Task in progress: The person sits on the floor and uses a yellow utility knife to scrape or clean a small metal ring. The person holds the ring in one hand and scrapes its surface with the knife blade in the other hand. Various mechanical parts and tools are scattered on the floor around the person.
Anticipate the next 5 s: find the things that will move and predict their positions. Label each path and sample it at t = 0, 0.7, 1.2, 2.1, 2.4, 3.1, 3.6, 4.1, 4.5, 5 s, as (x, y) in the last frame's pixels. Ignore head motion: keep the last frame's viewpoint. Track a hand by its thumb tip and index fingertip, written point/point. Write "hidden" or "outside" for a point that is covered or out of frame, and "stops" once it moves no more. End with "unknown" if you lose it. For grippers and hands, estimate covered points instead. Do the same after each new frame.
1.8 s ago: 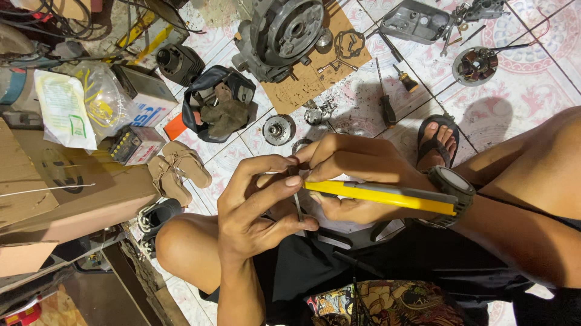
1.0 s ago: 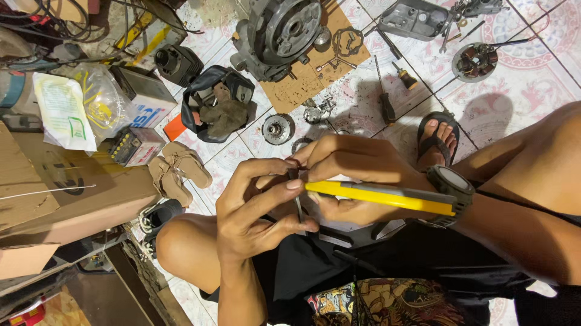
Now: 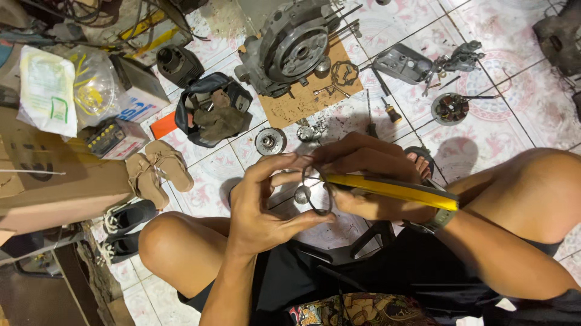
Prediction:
yellow utility knife: (389, 188) (402, 202) (407, 209) (406, 214) (407, 213) (407, 214) (405, 216) (406, 213) (418, 203) (411, 201)
thin metal ring: (317, 189) (318, 191) (312, 194) (317, 201) (316, 201) (319, 201) (319, 205) (321, 201) (317, 195) (319, 196)
left hand: (330, 222)/(289, 158) (320, 225)/(274, 159) (312, 214)/(266, 166) (311, 215)/(270, 174) (310, 217)/(270, 175) (311, 217)/(272, 173) (310, 218)/(274, 178) (315, 215)/(286, 171) (318, 210)/(284, 162) (323, 219)/(286, 163)
right hand: (327, 191)/(326, 171) (341, 195)/(339, 181) (354, 204)/(346, 177) (352, 212)/(345, 184) (349, 206)/(348, 184) (354, 208)/(346, 186) (350, 210)/(344, 193) (353, 209)/(344, 189) (361, 202)/(350, 178) (351, 193)/(351, 172)

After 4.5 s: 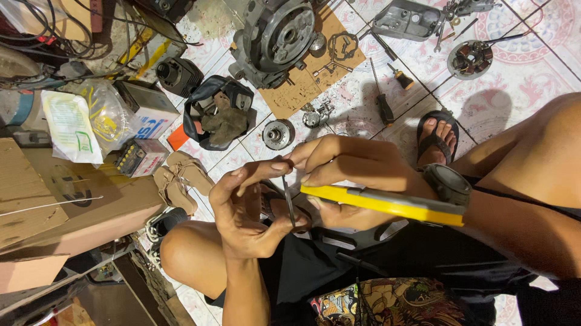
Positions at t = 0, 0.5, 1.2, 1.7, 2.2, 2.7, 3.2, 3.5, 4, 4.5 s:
yellow utility knife: (379, 202) (376, 198) (368, 205) (372, 200) (375, 196) (375, 200) (374, 197) (368, 186) (367, 181) (380, 179)
thin metal ring: (289, 200) (294, 199) (293, 205) (294, 206) (294, 208) (294, 208) (294, 208) (293, 197) (295, 193) (297, 190)
left hand: (296, 214)/(244, 174) (306, 221)/(249, 173) (292, 224)/(242, 180) (292, 222)/(245, 185) (292, 223)/(245, 186) (291, 222)/(244, 187) (288, 221)/(243, 187) (291, 212)/(245, 174) (302, 210)/(243, 168) (306, 212)/(244, 169)
right hand: (316, 211)/(305, 184) (311, 199)/(309, 175) (305, 213)/(299, 187) (304, 206)/(304, 187) (302, 211)/(306, 185) (314, 203)/(307, 189) (307, 204)/(304, 187) (301, 182)/(303, 184) (306, 191)/(307, 181) (317, 186)/(317, 181)

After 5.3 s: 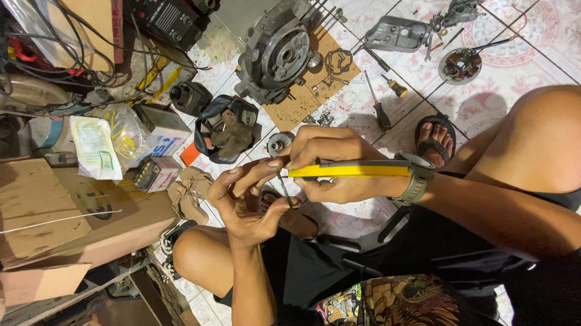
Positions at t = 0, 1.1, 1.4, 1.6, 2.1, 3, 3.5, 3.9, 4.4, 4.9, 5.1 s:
yellow utility knife: (348, 168) (340, 168) (335, 172) (336, 172) (336, 173) (336, 181) (343, 184) stops
right hand: (294, 178)/(292, 170) (289, 178)/(288, 169) (283, 183)/(285, 175) (286, 180)/(287, 175) (287, 182)/(283, 175) (285, 189)/(282, 182) (289, 190)/(285, 180) (292, 189)/(291, 180) (292, 189)/(290, 180) (294, 187)/(292, 180) (295, 184)/(293, 179)

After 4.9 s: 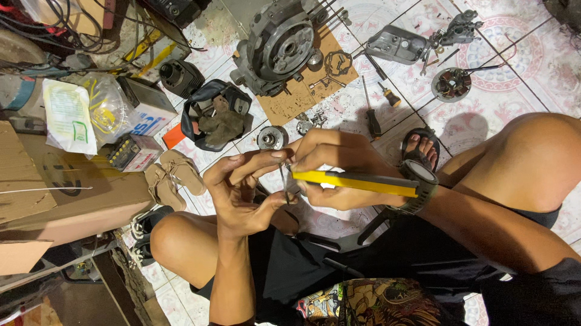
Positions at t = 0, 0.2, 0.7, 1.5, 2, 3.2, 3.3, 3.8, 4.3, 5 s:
thin metal ring: (285, 184) (285, 185) (285, 183) (285, 182) (287, 179) (285, 168) stops
left hand: (292, 199)/(241, 159) (291, 199)/(241, 161) (291, 200)/(240, 160) (291, 201)/(238, 159) (293, 201)/(239, 158) (299, 195)/(234, 149) (300, 196)/(236, 148) stops
right hand: (300, 181)/(301, 173) (302, 178)/(302, 172) (298, 183)/(296, 179) (299, 181)/(299, 171) (301, 177)/(298, 170) (300, 171)/(300, 161) (297, 172)/(296, 167) (301, 165)/(299, 157) stops

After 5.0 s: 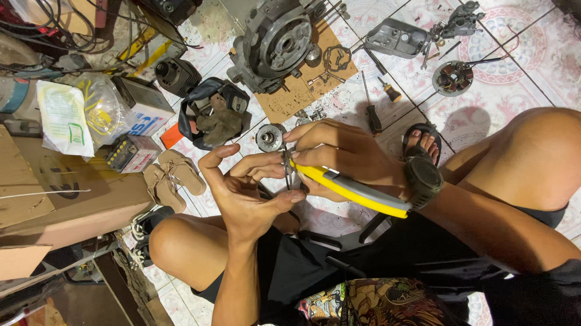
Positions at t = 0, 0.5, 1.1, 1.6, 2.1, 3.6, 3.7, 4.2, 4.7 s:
yellow utility knife: (350, 188) (363, 160) (354, 158) (359, 161) (361, 154) (353, 173) stops
thin metal ring: (288, 169) (282, 165) (289, 158) (300, 167) (290, 172) (285, 182) stops
left hand: (303, 197)/(236, 149) (304, 190)/(230, 140) (304, 179)/(243, 150) (313, 199)/(268, 139) (308, 195)/(279, 143) (306, 200)/(273, 150) stops
right hand: (297, 170)/(294, 162) (304, 162)/(306, 149) (298, 156)/(305, 141) (304, 156)/(306, 142) (304, 163)/(302, 147) (295, 178)/(294, 167) stops

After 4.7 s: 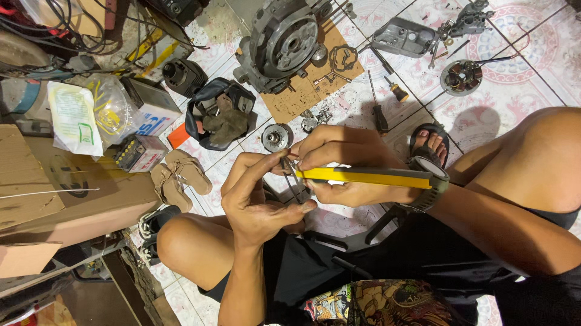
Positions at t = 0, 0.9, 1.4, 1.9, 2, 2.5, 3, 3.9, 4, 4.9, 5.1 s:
yellow utility knife: (363, 176) (365, 176) (365, 174) (366, 179) (370, 180) (368, 182) (367, 185) (368, 190) stops
left hand: (314, 203)/(281, 151) (314, 204)/(282, 152) (317, 206)/(282, 152) (315, 206)/(283, 153) (315, 209)/(283, 153) (313, 214)/(281, 156) (312, 213)/(281, 157) (313, 215)/(282, 157) stops
right hand: (303, 179)/(301, 167) (306, 179)/(303, 170) (306, 178)/(302, 167) (307, 182)/(303, 170) (309, 184)/(304, 172) (308, 188)/(302, 171) (309, 188)/(303, 173) (312, 194)/(305, 178) (309, 192)/(304, 175) (315, 190)/(304, 178) (314, 196)/(303, 180)

